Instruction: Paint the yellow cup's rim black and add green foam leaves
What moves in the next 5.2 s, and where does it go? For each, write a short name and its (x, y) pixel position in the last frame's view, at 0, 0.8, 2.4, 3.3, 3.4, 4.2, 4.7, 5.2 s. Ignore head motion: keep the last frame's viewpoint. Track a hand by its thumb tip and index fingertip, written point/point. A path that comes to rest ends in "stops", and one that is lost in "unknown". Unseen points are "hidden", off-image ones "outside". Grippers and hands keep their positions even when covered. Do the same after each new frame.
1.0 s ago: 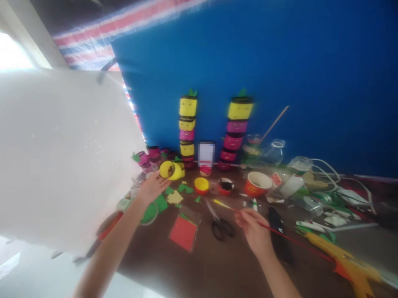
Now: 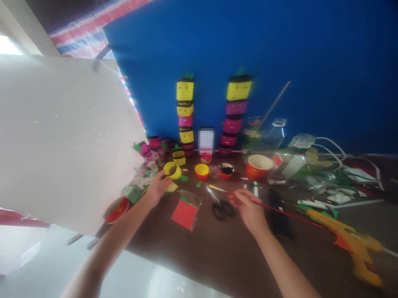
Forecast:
yellow cup with black rim: (172, 171) (179, 172) (174, 173) (170, 166) (169, 165) (168, 173) (165, 171) (149, 153)
red paintbrush: (260, 204) (256, 203) (253, 202) (254, 204) (251, 203) (198, 189) (201, 194) (196, 205)
left hand: (164, 171)/(166, 171) (173, 167)/(171, 166) (171, 166)/(164, 159) unknown
right hand: (234, 192)/(235, 193) (232, 192)/(233, 193) (231, 191)/(233, 193) (232, 191)/(231, 193) (232, 189)/(226, 191) (176, 173)/(173, 175) (183, 180)/(178, 182) (180, 183)/(177, 186)

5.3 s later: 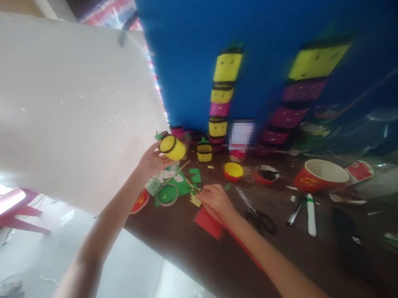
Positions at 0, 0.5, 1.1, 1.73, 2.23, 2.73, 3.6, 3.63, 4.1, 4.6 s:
yellow cup with black rim: (172, 148) (202, 165) (210, 172) stops
red paintbrush: (221, 222) (263, 227) (264, 231) (265, 232) (267, 236) (266, 239) (268, 240) (269, 240) stops
left hand: (162, 141)/(172, 146) (197, 158)/(197, 158) (209, 164)/(205, 165) (183, 149)/(194, 154) (152, 151)/(172, 150) (179, 183)/(177, 173) (169, 171)/(166, 177) (169, 170)/(166, 177) (170, 176)/(169, 170) (169, 170)/(167, 174)
right hand: (200, 195)/(197, 199) (242, 202)/(239, 202) (243, 202)/(241, 202) (243, 201)/(242, 202) (245, 200)/(244, 201) (245, 200)/(244, 200) (246, 202)/(245, 202) (247, 202)/(245, 202) (250, 202)/(248, 202) (250, 203)/(248, 204)

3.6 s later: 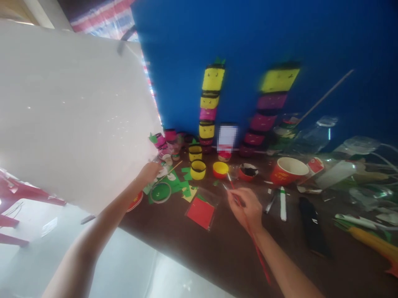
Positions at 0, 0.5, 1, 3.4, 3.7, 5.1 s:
red paintbrush: (248, 223) (251, 222) (249, 221) (332, 163) (342, 165) (326, 151)
left hand: (163, 169)/(160, 175) (163, 174)/(162, 168) (162, 169)/(160, 173) (164, 173)/(160, 161) (167, 173)/(159, 153) (180, 174)/(179, 173)
right hand: (230, 193)/(229, 192) (233, 192)/(231, 193) (233, 193)/(231, 194) (313, 154)/(319, 159) (326, 161)/(331, 169) (310, 142)/(316, 157)

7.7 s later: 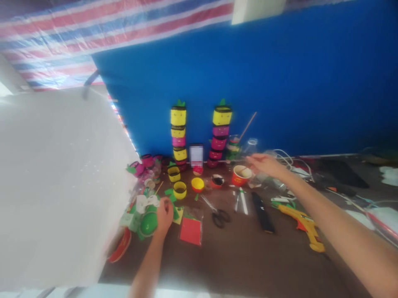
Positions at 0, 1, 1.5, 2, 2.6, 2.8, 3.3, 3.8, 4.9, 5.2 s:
red paintbrush: (255, 163) (262, 166) (266, 167) (271, 175) (293, 194) (287, 187) (293, 195) (292, 181) (256, 166) (260, 168)

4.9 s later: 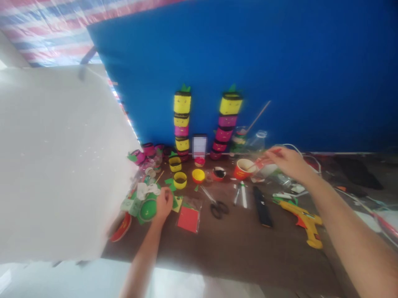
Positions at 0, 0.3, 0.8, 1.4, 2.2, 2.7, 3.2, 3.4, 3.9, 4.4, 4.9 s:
red paintbrush: (262, 160) (266, 162) (266, 169) (264, 166) stops
black-handled scissors: (215, 204) (215, 204) (215, 204) (215, 204) (216, 205) (224, 209) (243, 219) stops
clear packet with red sheets: (189, 217) (189, 217) (189, 217) (189, 217) (189, 217) (189, 217) (189, 217) (189, 217) (189, 217) (188, 221) (212, 219)
left hand: (170, 193)/(170, 192) (172, 194)/(172, 193) (171, 194)/(171, 193) (171, 194)/(172, 193) (157, 199)/(160, 194) (172, 207)/(174, 204) (187, 204)/(189, 205) (187, 205)/(186, 206) (182, 198)/(185, 200) (189, 221)/(188, 211) (206, 212)/(203, 207)
right hand: (265, 153)/(264, 156) (273, 157)/(270, 158) (273, 166)/(266, 170) (262, 165)/(264, 165) (225, 211)/(224, 207) (231, 216)/(229, 215) (251, 225)/(249, 224) (252, 226)/(249, 225) (251, 226)/(249, 226) (250, 229)/(246, 224) (222, 225)/(221, 216)

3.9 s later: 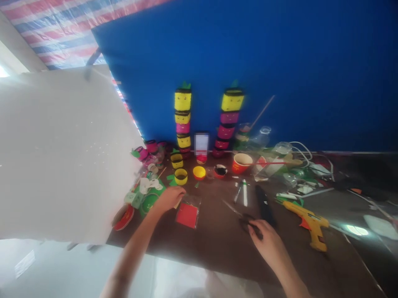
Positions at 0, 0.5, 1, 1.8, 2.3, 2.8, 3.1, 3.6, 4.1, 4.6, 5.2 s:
clear packet with red sheets: (188, 214) (187, 216) (210, 215) (216, 218) (213, 220) (214, 221) (214, 220) (215, 219) (216, 212) (209, 205) (209, 205)
green foam sheet: hidden hidden hidden (199, 202) (196, 207) (197, 207) (198, 206) (198, 205) (200, 228) (207, 217) (208, 223)
left hand: (181, 194)/(185, 196) (189, 216)/(188, 206) (203, 208)/(201, 203) (196, 203)/(190, 195) (195, 206)/(186, 203) (200, 206)/(192, 203) (200, 204)/(190, 200) (202, 207)/(187, 204) (199, 218)/(195, 217) (206, 213)/(199, 216) (208, 221)/(198, 221)
right hand: (250, 224)/(248, 224) (249, 228)/(245, 222) (219, 222)/(219, 213) (222, 220)/(221, 222) (219, 220)/(218, 222) (220, 221)/(219, 222) (221, 220)/(220, 223) (222, 219)/(220, 221) (220, 217)/(217, 217) (315, 245)/(316, 239) (285, 234)/(280, 228)

